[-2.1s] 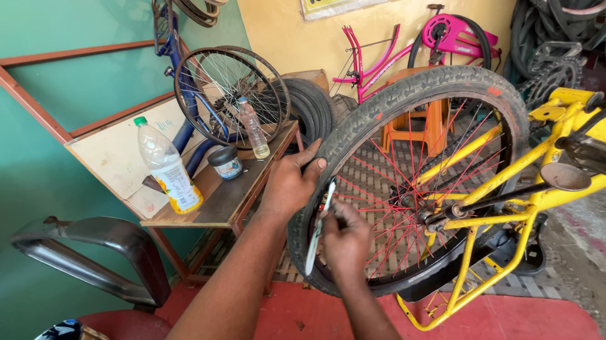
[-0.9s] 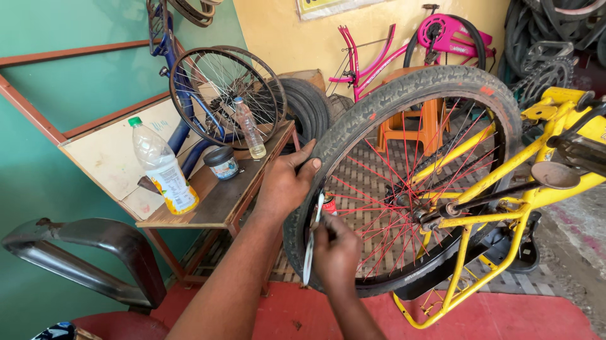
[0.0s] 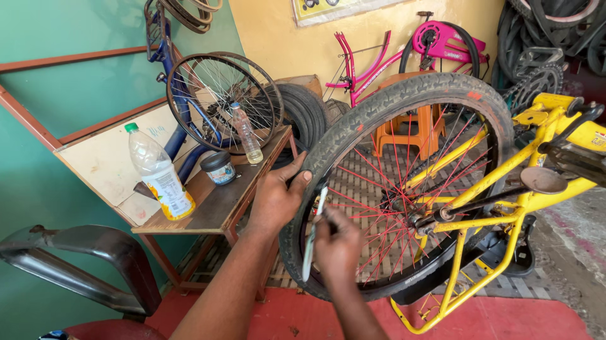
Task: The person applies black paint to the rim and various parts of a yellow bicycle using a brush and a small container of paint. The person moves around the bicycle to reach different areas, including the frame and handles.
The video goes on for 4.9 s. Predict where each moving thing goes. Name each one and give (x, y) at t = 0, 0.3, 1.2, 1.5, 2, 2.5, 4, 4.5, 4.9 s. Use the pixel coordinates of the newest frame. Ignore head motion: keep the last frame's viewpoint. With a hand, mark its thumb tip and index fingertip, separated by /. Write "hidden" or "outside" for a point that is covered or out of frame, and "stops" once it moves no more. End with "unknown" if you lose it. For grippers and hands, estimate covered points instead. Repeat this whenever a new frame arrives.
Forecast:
white toothbrush: (314, 231) (310, 240) (233, 241) (109, 269) (109, 299) (120, 296) (123, 293) (146, 281) (147, 260)
small tin of black paint: (52, 336) (52, 336) (52, 336) (52, 336) outside (104, 282) (143, 244) (145, 238) (124, 261)
bicycle wheel with red spokes: (398, 198) (396, 198) (410, 207) stops
left hand: (309, 172)/(303, 153) (307, 174)/(301, 155) (169, 214)/(153, 189) outside outside outside (69, 337)/outside (68, 333)/outside (54, 336)/outside
right hand: (319, 214)/(320, 202) (317, 226)/(316, 218) (235, 236)/(230, 219) (102, 262)/(90, 242) (107, 298)/(84, 293) (93, 306)/(85, 300) (96, 299)/(82, 291) (117, 287)/(104, 277) (141, 260)/(130, 247)

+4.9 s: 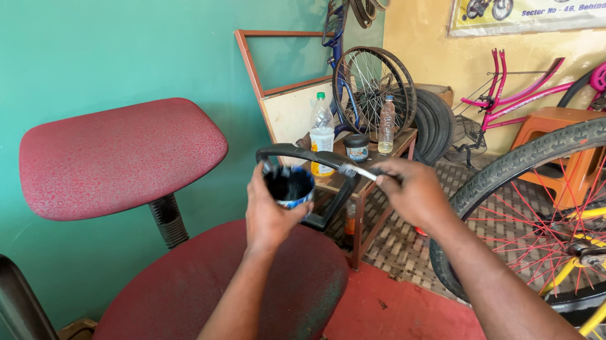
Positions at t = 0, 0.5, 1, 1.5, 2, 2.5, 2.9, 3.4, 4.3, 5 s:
white toothbrush: (381, 181) (495, 181) (532, 213) (507, 210) (517, 200) (510, 198) (501, 202) (502, 202) (487, 211) (492, 208)
small tin of black paint: (290, 188) (235, 226) stops
bicycle wheel with red spokes: (559, 227) (559, 227) (539, 224) (572, 217) (575, 221) (567, 221) stops
left hand: (308, 206)/(257, 164) (317, 205)/(272, 167) (549, 140)/(539, 128) (546, 152)/(527, 140) (531, 161)/(524, 143) (530, 161)/(520, 143) (531, 160)/(523, 143) (532, 160)/(525, 142) (537, 156)/(526, 136) (549, 154)/(540, 136)
right hand: (379, 180)/(371, 170) (499, 164)/(494, 155) (545, 208)/(546, 202) (515, 206)/(538, 191) (533, 193)/(541, 187) (523, 190)/(533, 184) (514, 194)/(522, 185) (516, 194)/(524, 185) (498, 204)/(503, 196) (504, 201)/(508, 194)

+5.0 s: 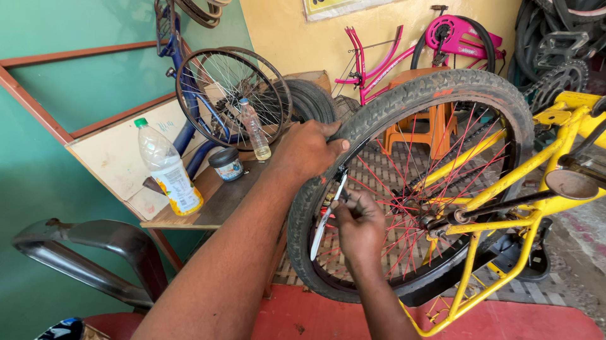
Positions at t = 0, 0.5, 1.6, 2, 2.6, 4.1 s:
white toothbrush: (327, 214) (317, 233) (317, 247) (317, 250) (320, 222) (324, 213)
left hand: (346, 146)/(338, 125) (348, 142)/(339, 119) (346, 140)/(336, 117) (345, 140)/(337, 118) (328, 164)/(317, 141) (318, 163)/(314, 148)
right hand: (336, 202)/(337, 194) (323, 220)/(325, 212) (321, 236)/(319, 228) (322, 242)/(321, 233) (327, 209)/(328, 198) (334, 199)/(339, 193)

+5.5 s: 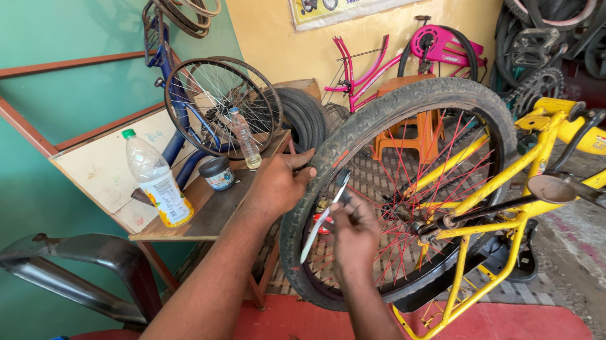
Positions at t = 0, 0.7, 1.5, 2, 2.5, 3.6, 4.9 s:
white toothbrush: (323, 217) (310, 230) (306, 247) (311, 242) (312, 252) (317, 227) (313, 235)
left hand: (314, 171)/(312, 151) (313, 170)/(311, 150) (311, 171)/(309, 150) (310, 171)/(308, 150) (308, 184)/(305, 162) (321, 172)/(314, 147) (319, 170)/(311, 146)
right hand: (335, 206)/(340, 193) (317, 217)/(320, 207) (312, 237)/(312, 227) (315, 231)/(316, 223) (316, 242)/(317, 232) (325, 216)/(328, 207) (319, 224)/(320, 215)

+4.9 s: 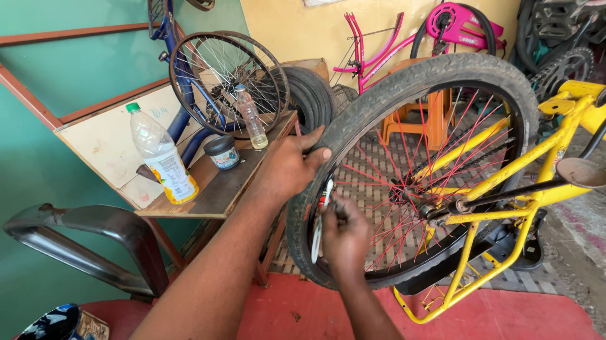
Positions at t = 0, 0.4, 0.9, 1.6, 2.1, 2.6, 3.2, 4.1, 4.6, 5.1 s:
white toothbrush: (320, 220) (327, 217) (318, 244) (318, 247) (326, 214) (321, 247) (260, 230) (85, 336) outside (97, 339)
small tin of black paint: (66, 325) (66, 325) (66, 325) (66, 325) (66, 325) (66, 325) (66, 325) outside outside outside
bicycle wheel with red spokes: (409, 185) (416, 188) (417, 189) (416, 187) (416, 187) (415, 188) (254, 330) stops
left hand: (328, 153)/(320, 127) (339, 147)/(329, 122) (348, 140)/(340, 113) (346, 138)/(340, 111) (328, 157)/(322, 129) (332, 159)/(324, 133) (146, 190)/(124, 161) outside outside outside
right hand: (326, 209)/(328, 200) (333, 209)/(333, 204) (322, 231)/(325, 223) (323, 235)/(323, 222) (335, 201)/(336, 192) (325, 235)/(324, 224) (257, 218)/(255, 198) outside outside outside

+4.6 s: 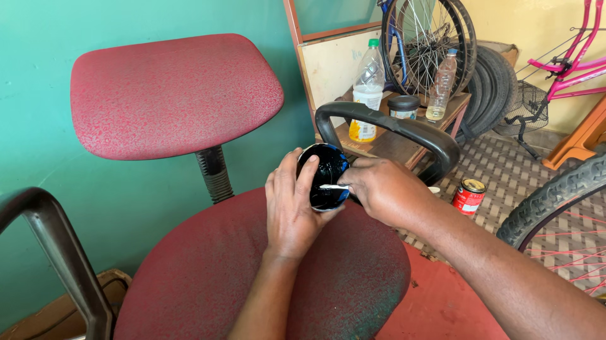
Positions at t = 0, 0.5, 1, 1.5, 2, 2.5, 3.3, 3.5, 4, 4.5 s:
white toothbrush: (373, 189) (370, 191) (372, 188) (389, 183) (413, 155) outside outside outside outside outside
small tin of black paint: (324, 177) (321, 175) (321, 177) (308, 174) (289, 187) (346, 171) hidden hidden hidden hidden
bicycle wheel with red spokes: (578, 246) (578, 246) (578, 246) (578, 246) (578, 246) (578, 246) outside outside outside outside
left hand: (340, 205)/(313, 156) (338, 198)/(312, 156) (338, 198)/(308, 156) (332, 195)/(284, 150) (313, 193)/(253, 165) outside outside outside outside outside
right hand: (352, 188)/(342, 185) (352, 190)/(342, 190) (351, 187)/(342, 180) (368, 183)/(358, 176) (417, 152)/(404, 141) outside outside outside outside outside

